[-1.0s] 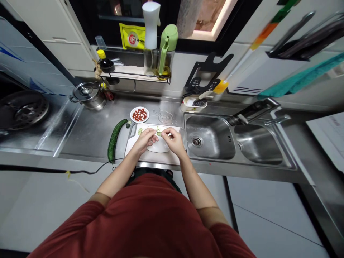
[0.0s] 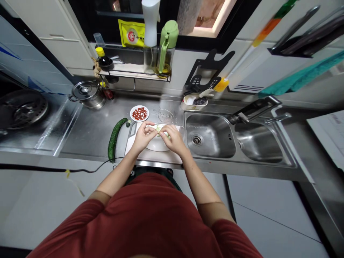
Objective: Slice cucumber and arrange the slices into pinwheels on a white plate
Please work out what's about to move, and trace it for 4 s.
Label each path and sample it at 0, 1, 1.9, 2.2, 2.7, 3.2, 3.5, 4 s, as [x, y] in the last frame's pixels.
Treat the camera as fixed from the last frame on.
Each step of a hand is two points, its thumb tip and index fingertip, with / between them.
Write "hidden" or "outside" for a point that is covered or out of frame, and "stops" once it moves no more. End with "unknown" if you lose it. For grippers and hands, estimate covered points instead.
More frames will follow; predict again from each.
thin cucumber slice: [159, 131] [158, 132] [157, 145] stops
left hand: [158, 132]/[154, 126] [159, 135]/[159, 127] [155, 145]/[157, 143] stops
right hand: [161, 134]/[160, 135] [161, 134]/[161, 137] [159, 145]/[159, 148] [158, 146]/[159, 147] [159, 148]/[158, 147] stops

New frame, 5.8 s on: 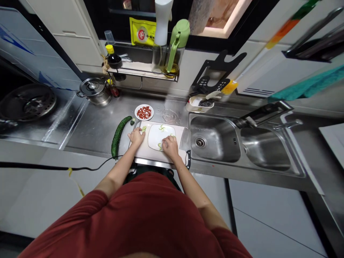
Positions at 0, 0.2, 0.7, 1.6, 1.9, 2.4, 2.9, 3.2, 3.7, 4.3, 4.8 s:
thin cucumber slice: [144, 130] [144, 130] [144, 130] [155, 129] [159, 131] [160, 131] [161, 132] [161, 132] [161, 133] [161, 134] [161, 136]
left hand: [144, 132]/[142, 130] [144, 132]/[142, 131] [143, 132]/[143, 130] [155, 130]/[152, 128] [159, 132]/[155, 130] [158, 130]/[157, 129] [159, 129]/[163, 133] [160, 134]/[160, 130] [162, 136]/[159, 132] [160, 137]/[160, 133] [160, 138]/[160, 135]
right hand: [165, 143]/[162, 141] [167, 143]/[165, 141] [166, 144]/[163, 143] [166, 134]/[164, 131] [163, 131]/[162, 128] [164, 129]/[163, 132] [164, 129]/[163, 132] [163, 131]/[163, 133] [164, 132]/[164, 134] [163, 134]/[163, 136] [163, 136]/[163, 137]

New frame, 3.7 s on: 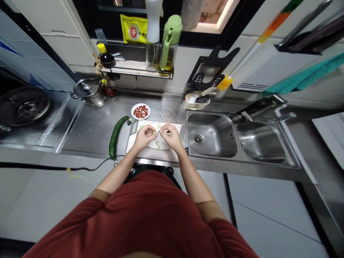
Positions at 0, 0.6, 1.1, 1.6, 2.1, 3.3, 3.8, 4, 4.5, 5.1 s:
thin cucumber slice: [157, 132] [157, 133] [158, 135] [157, 142] stops
left hand: [158, 135]/[155, 131] [157, 135]/[156, 132] [157, 137]/[157, 133] [156, 144]/[157, 143] stops

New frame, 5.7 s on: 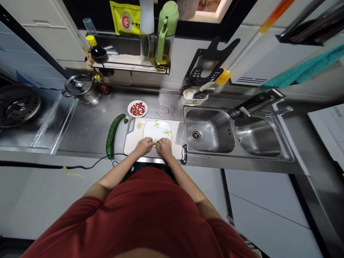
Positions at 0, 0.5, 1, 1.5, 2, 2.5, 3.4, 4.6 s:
left hand: [152, 145]/[156, 144] [152, 145]/[156, 144] [152, 145]/[155, 145] [151, 145]/[155, 144] [151, 144]/[156, 143] [152, 144]/[156, 144] [138, 128]/[137, 125] [141, 126]/[140, 125]

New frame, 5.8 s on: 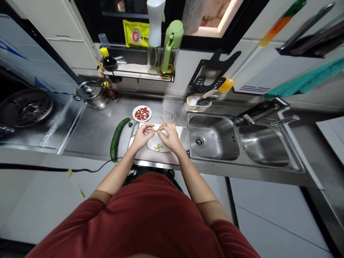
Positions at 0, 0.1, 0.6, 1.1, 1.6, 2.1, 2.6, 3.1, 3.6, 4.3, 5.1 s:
right hand: [158, 131]/[158, 133] [158, 131]/[157, 132] [157, 133]/[155, 133] [157, 132]/[157, 134] [156, 132]/[155, 133] [153, 135]/[152, 136] stops

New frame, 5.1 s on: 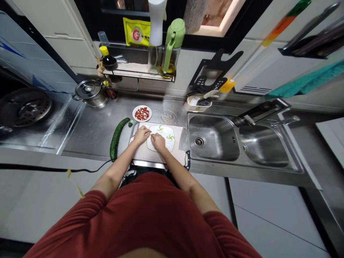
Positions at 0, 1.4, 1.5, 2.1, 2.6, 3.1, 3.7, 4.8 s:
thin cucumber slice: hidden [143, 128] [143, 128] [143, 129] [146, 128] [156, 130] stops
left hand: [150, 134]/[151, 132] [143, 129]/[143, 127] [140, 129]/[141, 127] [143, 130]/[142, 129] [146, 128]/[144, 126] [156, 131]/[154, 128] [156, 126]/[163, 130] [159, 135]/[155, 125]
right hand: [152, 137]/[152, 136] [156, 135]/[154, 134] [159, 135]/[157, 134] [167, 140]/[165, 139] [167, 139]/[165, 139] [162, 128]/[160, 127] [162, 128]/[160, 131] [161, 130]/[161, 132]

